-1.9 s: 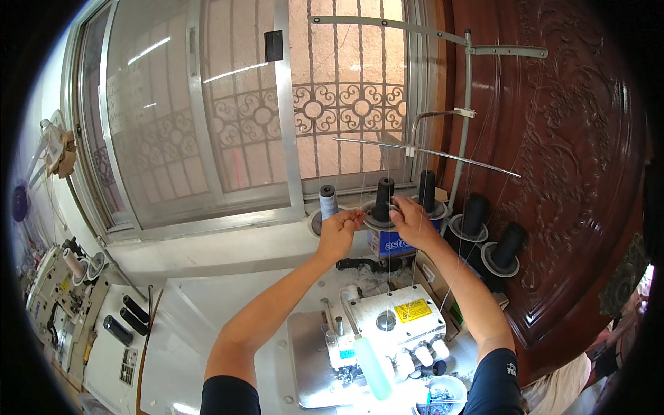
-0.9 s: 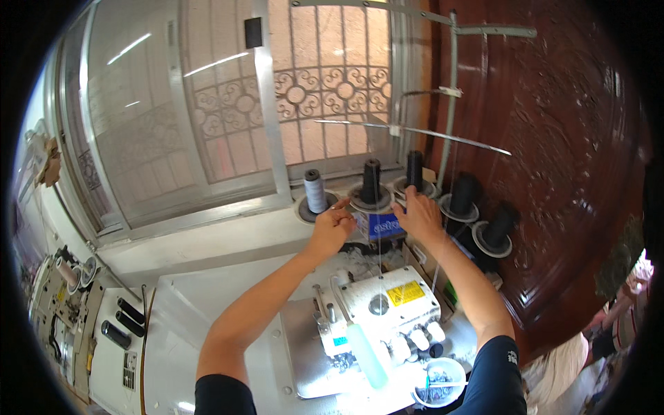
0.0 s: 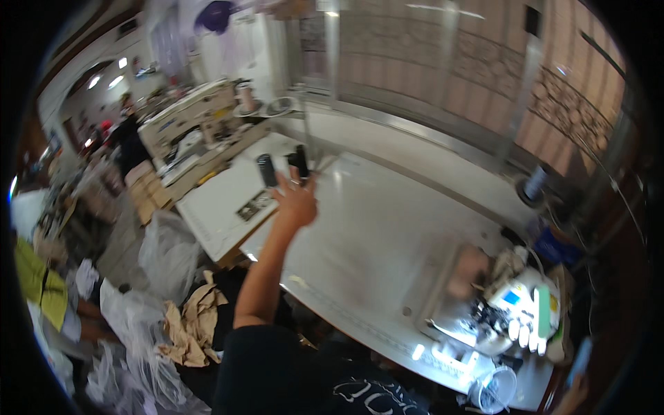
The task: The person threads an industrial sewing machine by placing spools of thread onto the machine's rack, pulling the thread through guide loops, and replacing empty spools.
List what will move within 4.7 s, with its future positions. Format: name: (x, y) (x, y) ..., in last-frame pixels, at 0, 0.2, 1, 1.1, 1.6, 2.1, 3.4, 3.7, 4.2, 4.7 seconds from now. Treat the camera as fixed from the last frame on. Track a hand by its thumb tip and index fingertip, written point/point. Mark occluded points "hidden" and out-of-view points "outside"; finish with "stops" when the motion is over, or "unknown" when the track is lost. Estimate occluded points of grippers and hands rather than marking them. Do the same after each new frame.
light blue thread spool: (581, 359) (535, 341) (242, 187) (218, 186) (172, 273) hidden hidden hidden hidden hidden
left hand: (313, 203)/(311, 176) (382, 290)/(402, 256) (252, 185)/(243, 185) (221, 181)/(214, 183) (174, 266)/(175, 278) (182, 250)/(185, 251) (300, 155)/(292, 136) (301, 149)/(301, 146) (296, 150)/(298, 148) (286, 155)/(280, 147)
right hand: (578, 370)/(581, 367) (513, 384)/(520, 371) (387, 338)/(391, 333) (391, 336)/(393, 332) (401, 333)/(402, 327) (405, 330)/(405, 325) (387, 335)/(388, 334) (388, 334)/(387, 332) (389, 336)/(388, 333) (372, 329)/(373, 324)

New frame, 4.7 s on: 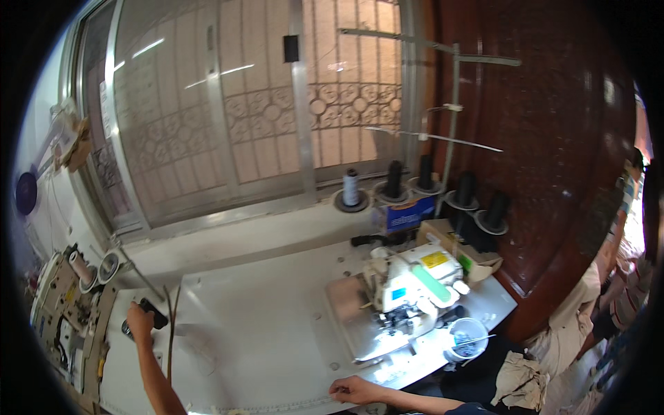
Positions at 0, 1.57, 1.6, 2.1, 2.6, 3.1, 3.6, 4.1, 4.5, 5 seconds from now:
black thread spool: (151, 315) (412, 353) (412, 353) (407, 336) (385, 353) (290, 255) (334, 162) (327, 199) (333, 203) (323, 185)
small metal thread snips: hidden (439, 351) (439, 350) hidden hidden hidden (483, 254) (384, 192) (350, 200) (373, 175)
left hand: (147, 313)/(138, 308) (412, 364)/(410, 357) (413, 364)/(411, 357) (393, 357)/(384, 357) (398, 373)/(393, 341) (301, 247)/(298, 246) (341, 159)/(343, 161) (334, 194)/(333, 196) (336, 198)/(339, 202) (338, 186)/(327, 188)
right hand: (333, 397)/(330, 394) (426, 353)/(425, 353) (425, 353)/(424, 353) (431, 340)/(411, 355) (418, 348)/(401, 358) (441, 370)/(426, 367) (472, 237)/(473, 245) (385, 196)/(384, 190) (349, 204)/(353, 197) (358, 181)/(367, 173)

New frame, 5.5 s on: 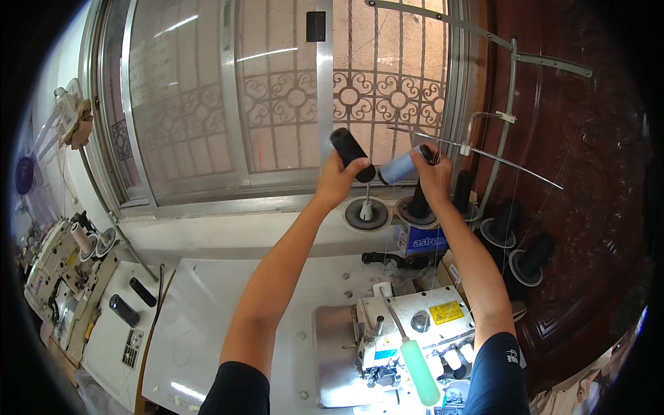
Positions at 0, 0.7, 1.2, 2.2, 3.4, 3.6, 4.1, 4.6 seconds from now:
light blue thread spool: (405, 166) (436, 239) (562, 333) hidden hidden hidden hidden hidden
black thread spool: (353, 156) (363, 201) stops
small metal thread snips: (436, 157) hidden hidden hidden outside outside outside (524, 275)
left hand: (369, 160)/(357, 154) (343, 207)/(341, 206) (339, 205)/(344, 195) unknown
right hand: (413, 153)/(419, 148) (433, 225)/(442, 213) (585, 310)/(585, 295) outside/(274, 407) outside outside outside (496, 283)/(493, 277)

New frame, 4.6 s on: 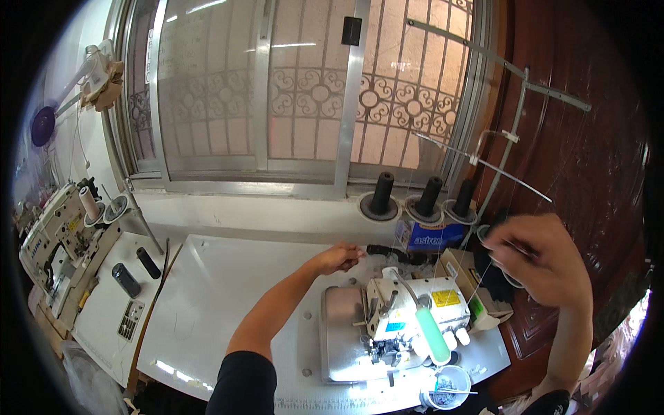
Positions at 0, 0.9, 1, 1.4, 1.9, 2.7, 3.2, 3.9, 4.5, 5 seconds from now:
small metal thread snips: (519, 250) hidden hidden hidden (365, 192) (380, 141) (393, 115) (385, 125) (377, 122) (374, 114)
left hand: (361, 253)/(364, 252) (328, 257)/(332, 269) (325, 253)/(329, 266) (325, 214)/(336, 220) (365, 164)/(380, 173) (345, 135)/(342, 144) (338, 126)/(341, 138) (373, 148)/(369, 138) (353, 145)/(354, 151) (353, 190)/(355, 192)
right hand: (499, 253)/(497, 251) (386, 141)/(386, 144) (377, 144)/(374, 146) (362, 155)/(365, 163) (367, 201)/(369, 200) (360, 138)/(359, 141) (381, 119)/(389, 124) (382, 133)/(385, 133) (377, 128)/(377, 127) (379, 121)/(377, 121)

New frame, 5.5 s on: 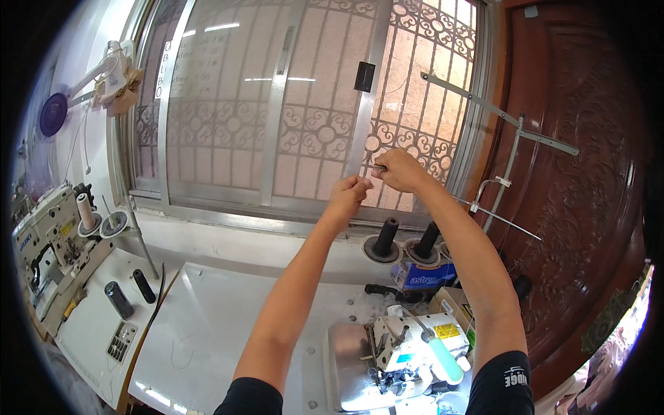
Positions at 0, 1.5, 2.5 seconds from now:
small metal thread snips: (379, 167) (382, 173) (397, 180)

